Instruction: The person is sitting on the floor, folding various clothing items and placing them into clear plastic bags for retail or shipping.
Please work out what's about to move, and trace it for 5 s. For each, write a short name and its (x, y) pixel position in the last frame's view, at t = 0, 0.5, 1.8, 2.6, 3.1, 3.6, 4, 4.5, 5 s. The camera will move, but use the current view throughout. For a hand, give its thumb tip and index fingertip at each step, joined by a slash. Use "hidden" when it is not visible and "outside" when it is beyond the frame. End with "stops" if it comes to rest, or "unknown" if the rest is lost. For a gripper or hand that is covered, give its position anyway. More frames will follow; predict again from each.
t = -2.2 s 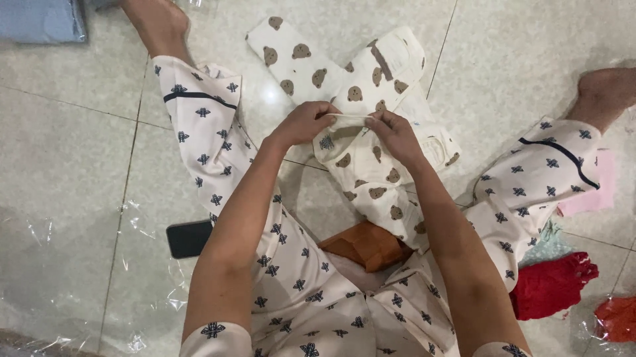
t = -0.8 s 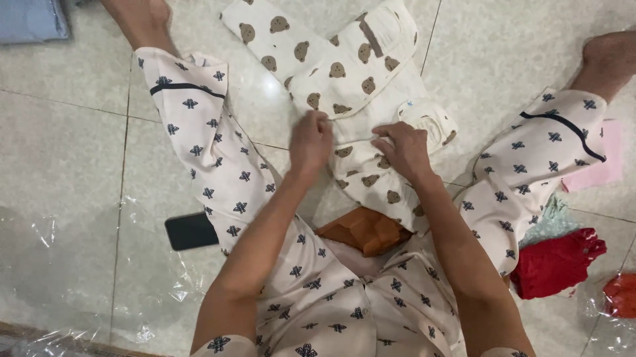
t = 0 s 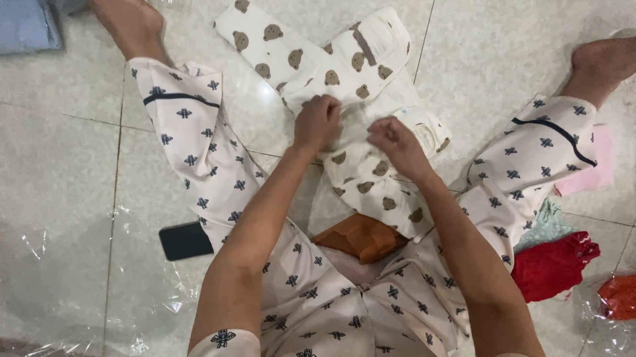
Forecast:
cream bear-print baby shirt: (356, 111) (352, 103) (354, 99) (352, 99) (357, 100) (357, 99) (343, 115) (449, 191) (368, 89)
left hand: (338, 108)/(336, 107) (339, 105)/(340, 107) (346, 118)/(343, 116) (337, 117)/(333, 119) (338, 113)/(341, 112) (337, 107)/(341, 112) (287, 146)/(298, 112) (332, 146)/(340, 132) (307, 144)/(272, 129)
right hand: (369, 140)/(369, 132) (346, 117)/(347, 113) (350, 116)/(351, 116) (344, 119)/(345, 114) (350, 109)/(347, 108) (347, 111)/(348, 108) (344, 201)/(349, 176) (543, 184)/(567, 156) unknown

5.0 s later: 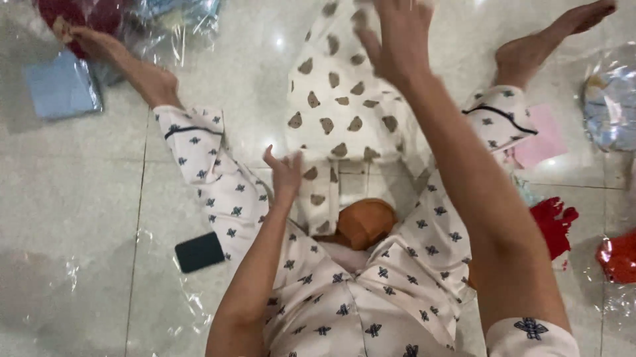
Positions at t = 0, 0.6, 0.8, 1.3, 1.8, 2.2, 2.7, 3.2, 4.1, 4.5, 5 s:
cream bear-print baby shirt: (340, 104) (337, 110) (336, 115) (352, 125) (354, 107) (355, 103) (360, 109) (358, 109) (353, 113) (353, 99) (355, 106)
left hand: (299, 151)/(271, 147) (320, 192)/(299, 190) (311, 191)/(288, 187) (297, 183)/(290, 174) (306, 86)/(317, 93) (340, 105)/(356, 104) (298, 91)/(313, 81) (303, 108)/(312, 104) (339, 148)/(331, 131) (349, 139)/(343, 117) (336, 37)/(313, 26)

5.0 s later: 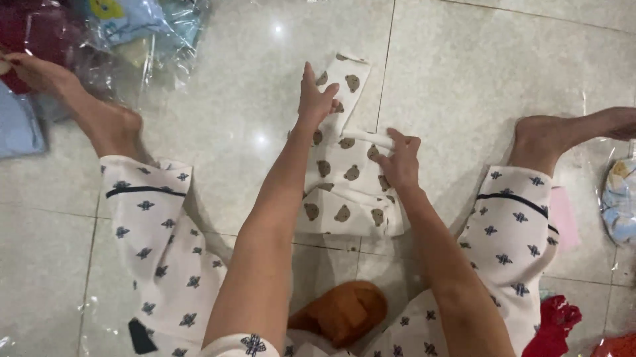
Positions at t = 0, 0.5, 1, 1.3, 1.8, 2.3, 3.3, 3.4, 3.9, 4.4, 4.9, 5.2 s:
cream bear-print baby shirt: (350, 174) (340, 179) (354, 202) (357, 200) (355, 200) (356, 203) (353, 203) (356, 199) (354, 200) (353, 184) (352, 176) (352, 176)
left hand: (335, 87)/(309, 67) (316, 107)/(315, 99) (309, 230)/(311, 214) (343, 239)/(335, 213) (326, 192)/(322, 184) (333, 178)/(326, 170) (330, 214)/(320, 207) (329, 204)/(319, 202) (338, 210)/(336, 188) (340, 218)/(329, 194) (120, 263)/(64, 266) (111, 314)/(96, 319)
right hand: (375, 158)/(388, 133) (391, 157)/(400, 152) (354, 252)/(364, 205) (365, 247)/(371, 234) (396, 198)/(404, 197) (390, 209)/(396, 191) (355, 205)/(349, 191) (350, 212)/(344, 194) (331, 236)/(338, 207) (330, 236)/(331, 202) (348, 263)/(345, 246) (336, 272)/(323, 261)

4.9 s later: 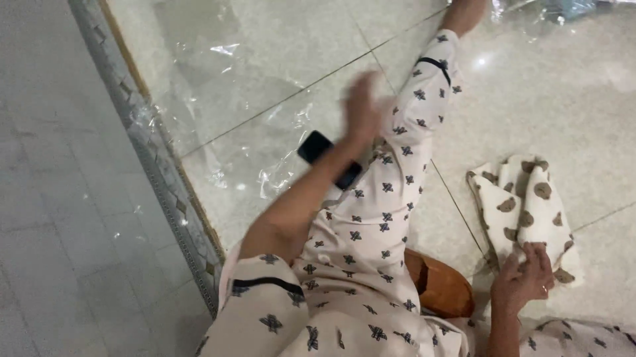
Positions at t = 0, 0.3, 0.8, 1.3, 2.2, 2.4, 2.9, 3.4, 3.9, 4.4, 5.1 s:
clear plastic bag: (256, 149) (255, 148) (251, 144) (254, 143) (298, 162) (345, 156) (385, 163) (405, 173) (447, 136) (489, 166) (583, 233)
clear plastic bag: hidden hidden hidden hidden hidden hidden hidden (384, 194) (279, 148) (217, 121) (358, 136)
left hand: (391, 108)/(379, 78) (305, 127)/(294, 120) (297, 116)/(295, 116) (305, 121)/(292, 113) (383, 181)/(377, 179) (429, 213)/(425, 209) (450, 206)/(462, 199) (410, 223)/(418, 228) (246, 98)/(232, 87) (251, 101)/(257, 68) (536, 268)/(584, 273)
right hand: (515, 255)/(524, 244) (511, 250)/(509, 235) (509, 255)/(503, 243) (495, 239)/(491, 230) (423, 173)/(428, 147) (440, 179)/(436, 171) (484, 217)/(474, 220) (473, 221)/(462, 221) (507, 217)/(499, 220) (545, 244)/(538, 235) (615, 299)/(617, 291)

